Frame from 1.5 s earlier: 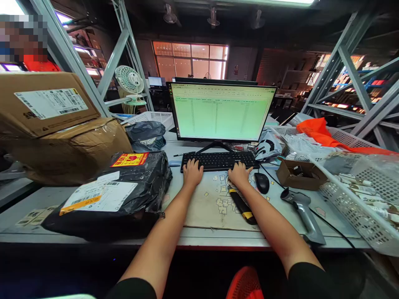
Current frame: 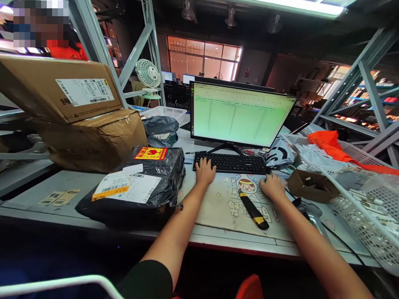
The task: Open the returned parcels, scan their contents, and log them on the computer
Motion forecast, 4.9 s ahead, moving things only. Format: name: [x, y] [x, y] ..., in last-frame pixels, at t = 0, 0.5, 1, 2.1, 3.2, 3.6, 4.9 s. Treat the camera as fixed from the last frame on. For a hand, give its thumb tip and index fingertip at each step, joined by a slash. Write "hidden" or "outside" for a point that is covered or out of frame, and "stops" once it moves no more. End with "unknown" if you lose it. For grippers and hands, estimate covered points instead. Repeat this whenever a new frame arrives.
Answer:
right hand: [262, 179]/[265, 176] [267, 187]/[270, 180] stops

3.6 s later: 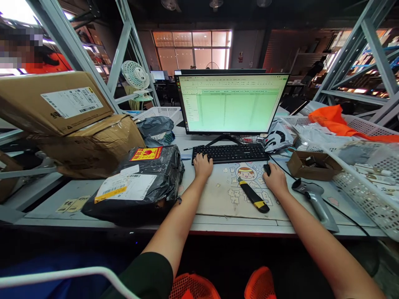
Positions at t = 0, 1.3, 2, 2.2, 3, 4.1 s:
right hand: [266, 171]/[269, 163] [266, 171]/[267, 165] [255, 168]/[255, 160] [235, 164]/[233, 158] [220, 157]/[222, 150] [244, 161]/[246, 157]

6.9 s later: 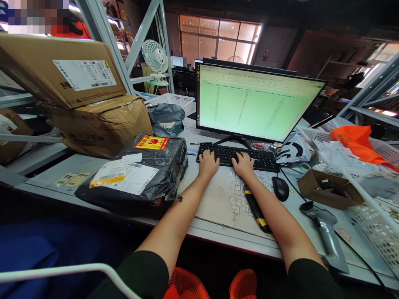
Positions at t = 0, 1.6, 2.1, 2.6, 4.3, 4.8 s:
black plastic-wrapped parcel: [136, 174] [149, 174] [156, 172] [165, 172] [129, 181] [127, 181]
gray handheld barcode scanner: [325, 230] [325, 230] [323, 227] hidden [333, 224] [333, 224]
left hand: [217, 158]/[214, 153] [97, 182]/[106, 174] [101, 181]/[116, 172] [121, 187]/[131, 171] [132, 218]/[107, 216] unknown
right hand: [234, 158]/[236, 154] [322, 200]/[326, 192] [314, 231]/[335, 234] unknown

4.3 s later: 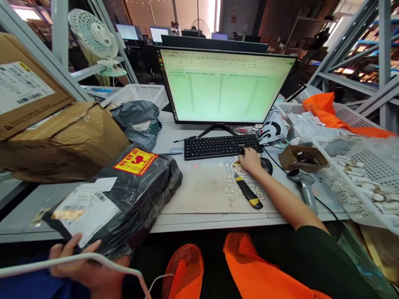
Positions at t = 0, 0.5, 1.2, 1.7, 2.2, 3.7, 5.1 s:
black plastic-wrapped parcel: [118, 202] [116, 203] [112, 205] [113, 204] [110, 200] stops
right hand: [241, 155]/[243, 150] [238, 154]/[243, 147] [238, 156]/[242, 148] [240, 156]/[243, 148] [239, 156]/[241, 149] [250, 153]/[251, 146] [246, 145]/[250, 141]

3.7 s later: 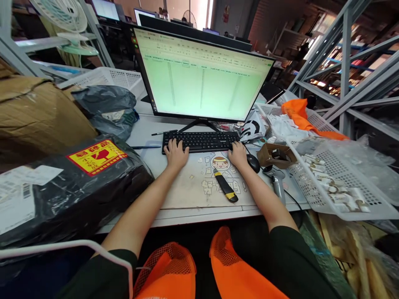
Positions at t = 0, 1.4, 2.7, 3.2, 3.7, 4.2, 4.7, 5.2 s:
black computer mouse: [253, 163] [253, 163] [253, 163] [245, 161] [243, 165] stops
right hand: [230, 150]/[232, 144] [227, 143]/[231, 139] [227, 145]/[230, 140] [245, 161]/[248, 154] [244, 162]/[246, 156] [242, 163]/[242, 156] stops

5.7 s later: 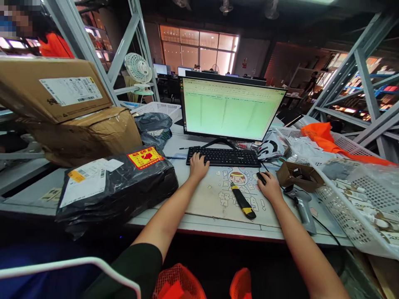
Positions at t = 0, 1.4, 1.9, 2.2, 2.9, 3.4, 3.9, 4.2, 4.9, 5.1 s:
black plastic-wrapped parcel: [117, 189] [130, 185] [140, 190] [144, 188] [168, 182] [170, 186] stops
black and yellow utility knife: [243, 202] [243, 202] [243, 202] [245, 201] [248, 199] [208, 217] [190, 214] [196, 207] [180, 201] [176, 203]
right hand: [260, 179]/[260, 173] [169, 174]/[164, 174] [170, 167]/[166, 165] [210, 194]/[210, 182] [247, 204]/[251, 202] [214, 227]/[211, 207] [199, 222]/[194, 204] [204, 214]/[198, 198] [184, 208]/[181, 193] [183, 211]/[182, 193]

